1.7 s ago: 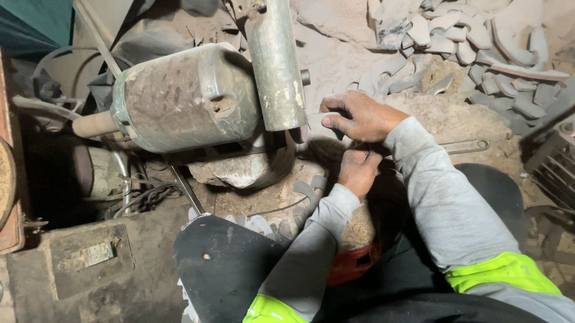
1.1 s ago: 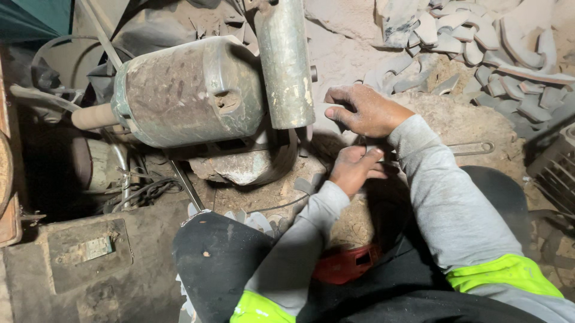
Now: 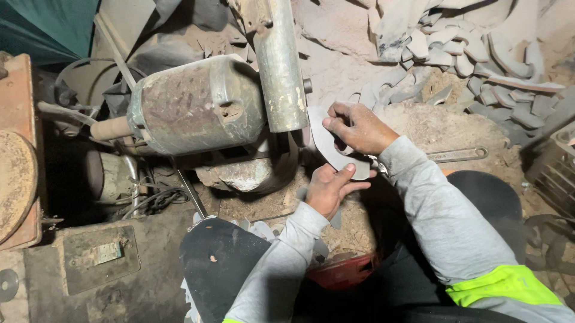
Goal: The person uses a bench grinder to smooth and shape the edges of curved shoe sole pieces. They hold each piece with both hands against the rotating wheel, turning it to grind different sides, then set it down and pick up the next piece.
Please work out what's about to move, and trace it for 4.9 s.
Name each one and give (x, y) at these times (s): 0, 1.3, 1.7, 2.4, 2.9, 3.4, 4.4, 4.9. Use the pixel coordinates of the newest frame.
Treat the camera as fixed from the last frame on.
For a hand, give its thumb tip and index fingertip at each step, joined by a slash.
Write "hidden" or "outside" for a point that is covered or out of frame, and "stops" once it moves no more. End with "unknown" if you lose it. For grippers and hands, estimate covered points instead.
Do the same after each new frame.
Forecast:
curved grey sole piece with white-layered edge: (329, 149) (331, 148) (333, 145) (331, 135) (334, 162) (335, 143) (334, 130) (322, 117)
left hand: (349, 165)/(359, 159) (350, 163)/(363, 156) (348, 176)/(347, 167) (346, 144)/(357, 140) (355, 183)/(358, 172) (329, 174)/(328, 168) (339, 169)/(324, 146) (331, 152)/(330, 154)
right hand: (326, 122)/(331, 129) (325, 118)/(335, 119) (340, 133)/(340, 117) (321, 99)/(333, 104) (330, 138)/(342, 134) (362, 130)/(354, 124) (343, 123)/(337, 119) (327, 131)/(327, 113)

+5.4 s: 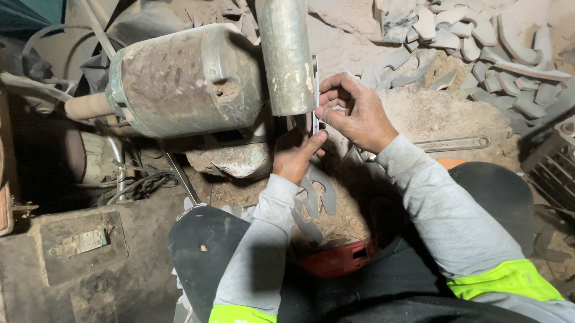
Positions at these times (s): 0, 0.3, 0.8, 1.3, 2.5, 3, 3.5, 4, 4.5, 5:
curved grey sole piece with white-layered edge: (315, 99) (316, 100) (314, 115) (330, 142) (319, 136) (336, 122) (326, 108) (316, 120) (325, 110) (324, 114)
left hand: (323, 133)/(321, 124) (322, 132)/(321, 128) (322, 143)/(321, 128) (324, 169)/(307, 142) (332, 168)/(319, 144) (341, 161)/(329, 136) (330, 147)/(317, 125) (322, 146)/(325, 132) (324, 149)/(323, 130) (325, 152)/(323, 132)
right hand: (318, 113)/(321, 90) (319, 111)/(321, 90) (316, 121)/(319, 101) (337, 158)/(330, 142) (332, 151)/(329, 125) (347, 125)/(337, 91) (338, 118)/(345, 96) (322, 120)/(325, 106) (329, 119)/(332, 101) (326, 124)/(326, 106)

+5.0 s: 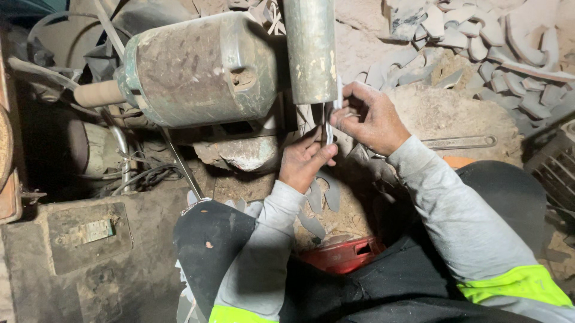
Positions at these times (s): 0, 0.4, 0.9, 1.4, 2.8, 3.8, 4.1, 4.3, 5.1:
curved grey sole piece with white-layered edge: (332, 109) (333, 110) (331, 117) (330, 118) (332, 126) (329, 128) (325, 129) (329, 127) (231, 217)
left hand: (332, 148)/(330, 127) (331, 145)/(328, 127) (332, 157)/(327, 131) (332, 147)/(333, 130) (332, 163)/(322, 139) (337, 164)/(338, 145) (323, 159)/(306, 143) (329, 156)/(307, 137) (242, 219)/(218, 204)
right hand: (334, 119)/(335, 101) (335, 115)/(339, 96) (334, 129)/(333, 109) (334, 118)/(339, 100) (336, 135)/(336, 120) (331, 131)/(336, 125) (336, 142)/(333, 129) (341, 138)/(339, 126) (336, 172)/(335, 163)

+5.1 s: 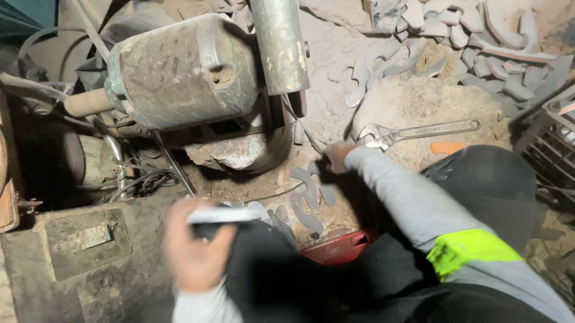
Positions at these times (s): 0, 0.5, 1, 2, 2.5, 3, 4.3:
curved grey sole piece with orange-striped edge: (305, 216) (305, 216) (295, 192) (335, 108) (334, 90) (339, 107) (338, 101)
left hand: (235, 217)/(210, 203) (205, 285)/(197, 276) (182, 242)/(169, 230) (329, 152)/(340, 156) (327, 144)/(340, 148) (330, 156)/(339, 158) (375, 139)/(378, 149)
right hand: (329, 168)/(327, 159) (308, 221)/(311, 214) (295, 199)/(302, 190) (320, 104)/(321, 102) (316, 95)/(318, 92) (317, 105)/(328, 104) (321, 96)/(326, 88)

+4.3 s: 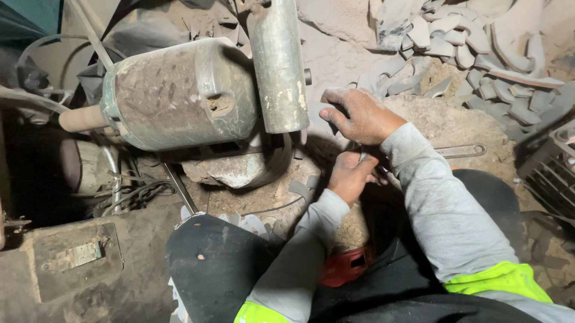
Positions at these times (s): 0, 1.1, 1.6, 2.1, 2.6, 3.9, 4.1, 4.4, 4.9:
curved grey sole piece with orange-striped edge: (340, 135) (332, 147) (327, 145) (327, 131) (322, 158) (351, 151) (345, 137) (344, 129) (344, 127)
left hand: (376, 157)/(378, 168) (353, 163)/(360, 159) (345, 156)/(356, 156) (338, 138)/(348, 136) (334, 177)/(336, 167) (315, 166)/(317, 161) (352, 162)/(353, 156) (359, 151)/(362, 158) (354, 153)/(357, 165)
right hand: (323, 113)/(328, 105) (324, 120)/(329, 115) (318, 113)/(329, 117) (315, 91)/(326, 98) (325, 143)/(332, 139) (349, 144)/(349, 138) (349, 130)/(343, 121) (335, 117)/(334, 111) (333, 116)/(336, 113)

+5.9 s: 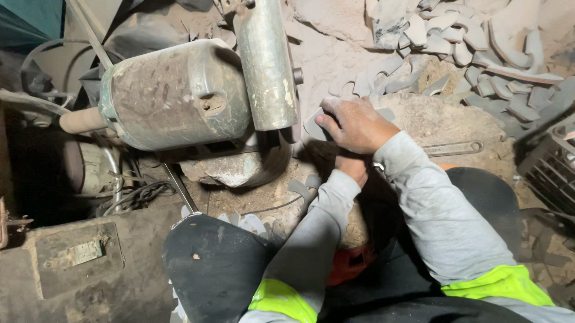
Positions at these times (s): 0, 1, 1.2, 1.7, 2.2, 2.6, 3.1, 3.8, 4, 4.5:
curved grey sole piece with orange-striped edge: (331, 127) (317, 114) (315, 110) (316, 96) (313, 104) (339, 152) (318, 146) (321, 136) stops
left hand: (372, 136)/(374, 125) (349, 148)/(348, 148) (334, 146)/(337, 141) (322, 133)/(322, 121) (326, 144)/(329, 140) (389, 161)/(393, 170) (312, 175)/(304, 172) (340, 171)/(334, 151) (348, 163)/(334, 146) (347, 159)/(329, 143)
right hand: (320, 120)/(328, 116) (318, 107)/(330, 103) (319, 105)/(327, 105) (317, 85)/(325, 86) (316, 93)/(324, 91) (330, 144)/(341, 140) (349, 150)/(346, 148) (329, 124)/(322, 123) (331, 122)/(324, 107) (324, 118)/(313, 100)

